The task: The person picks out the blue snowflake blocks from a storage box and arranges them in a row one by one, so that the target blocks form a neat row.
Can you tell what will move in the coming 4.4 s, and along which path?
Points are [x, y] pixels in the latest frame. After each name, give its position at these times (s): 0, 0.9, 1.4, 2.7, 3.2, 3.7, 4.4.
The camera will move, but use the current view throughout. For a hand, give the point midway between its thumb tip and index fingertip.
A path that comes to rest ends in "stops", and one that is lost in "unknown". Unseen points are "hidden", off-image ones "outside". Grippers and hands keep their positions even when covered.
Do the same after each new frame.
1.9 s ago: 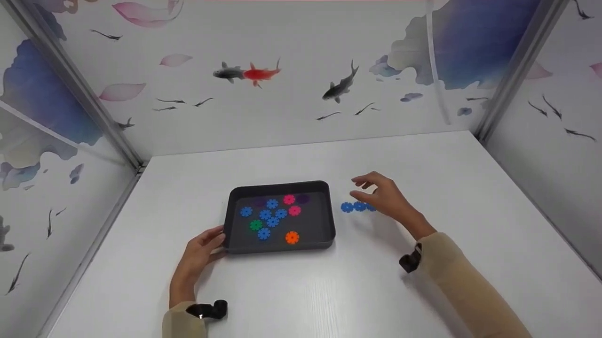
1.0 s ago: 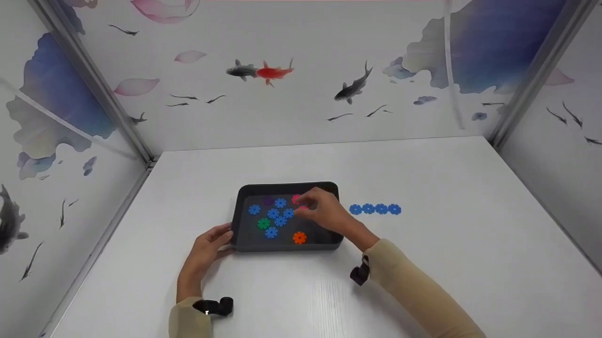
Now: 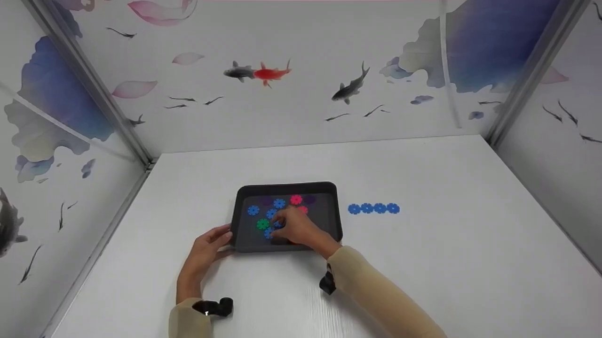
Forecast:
blue snowflake block: [269, 234] [269, 234] [270, 234] [322, 208] [357, 197] [387, 197] [406, 206]
right hand: [276, 231] [274, 234] [275, 235] [329, 209] [360, 200] [390, 199] [408, 208]

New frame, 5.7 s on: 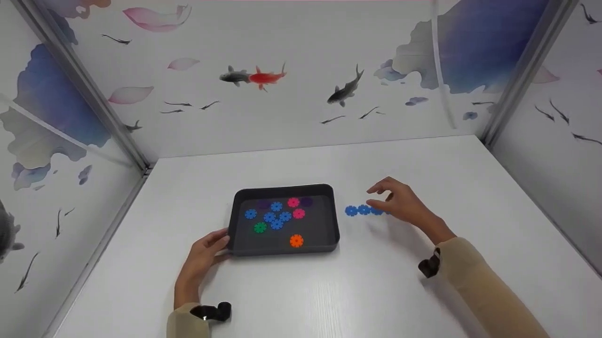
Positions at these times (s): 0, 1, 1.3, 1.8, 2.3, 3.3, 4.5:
right hand: [370, 200] [309, 209] [297, 212] [292, 212] [292, 214] stops

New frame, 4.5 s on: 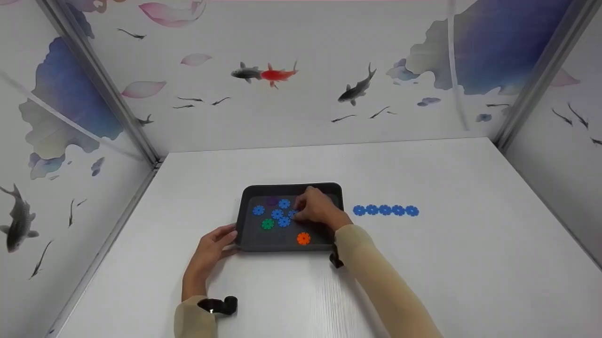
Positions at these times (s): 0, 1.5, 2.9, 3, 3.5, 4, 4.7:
blue snowflake block: [293, 215] [325, 198] [408, 195] [412, 196] [425, 208] [426, 210] hidden
right hand: [298, 216] [330, 199] [411, 197] [414, 199] [428, 210] [428, 212] [392, 188]

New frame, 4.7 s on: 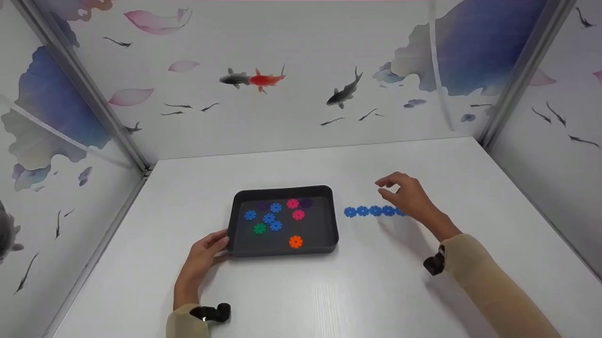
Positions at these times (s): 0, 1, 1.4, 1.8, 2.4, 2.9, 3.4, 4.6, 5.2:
blue snowflake block: [276, 225] [276, 225] [276, 225] [276, 225] [275, 224] [274, 224] [274, 225] [287, 214] [315, 202]
right hand: [381, 189] [311, 206] [292, 218] [286, 221] [281, 223] [279, 224] [279, 225] [292, 215] [318, 204]

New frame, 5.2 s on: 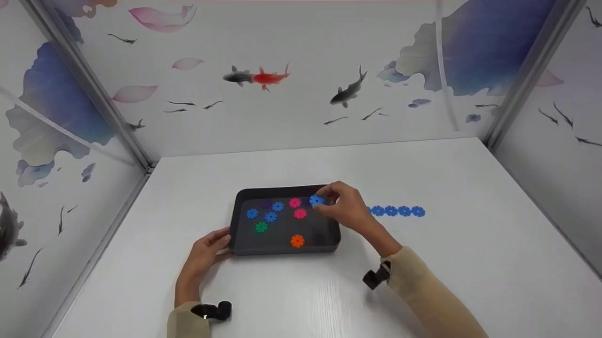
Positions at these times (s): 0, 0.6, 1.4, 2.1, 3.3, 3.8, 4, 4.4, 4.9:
blue snowflake block: [317, 201] [362, 187] [412, 178] [431, 195] [432, 210] stops
right hand: [320, 203] [367, 189] [415, 180] [432, 195] [433, 211] [433, 211] [433, 208] [431, 189] [405, 178]

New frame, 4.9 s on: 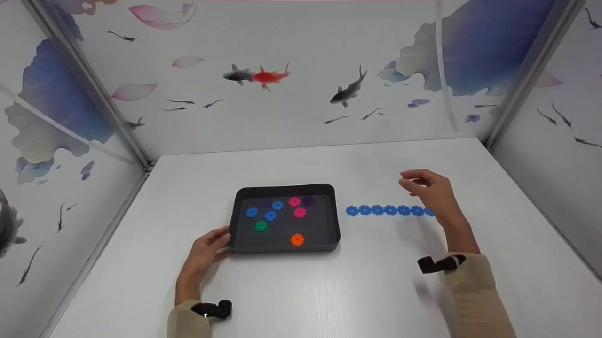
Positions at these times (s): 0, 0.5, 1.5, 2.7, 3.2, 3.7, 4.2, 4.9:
right hand: [404, 178] [365, 183] [303, 199] [286, 201] [283, 202] [283, 205] stops

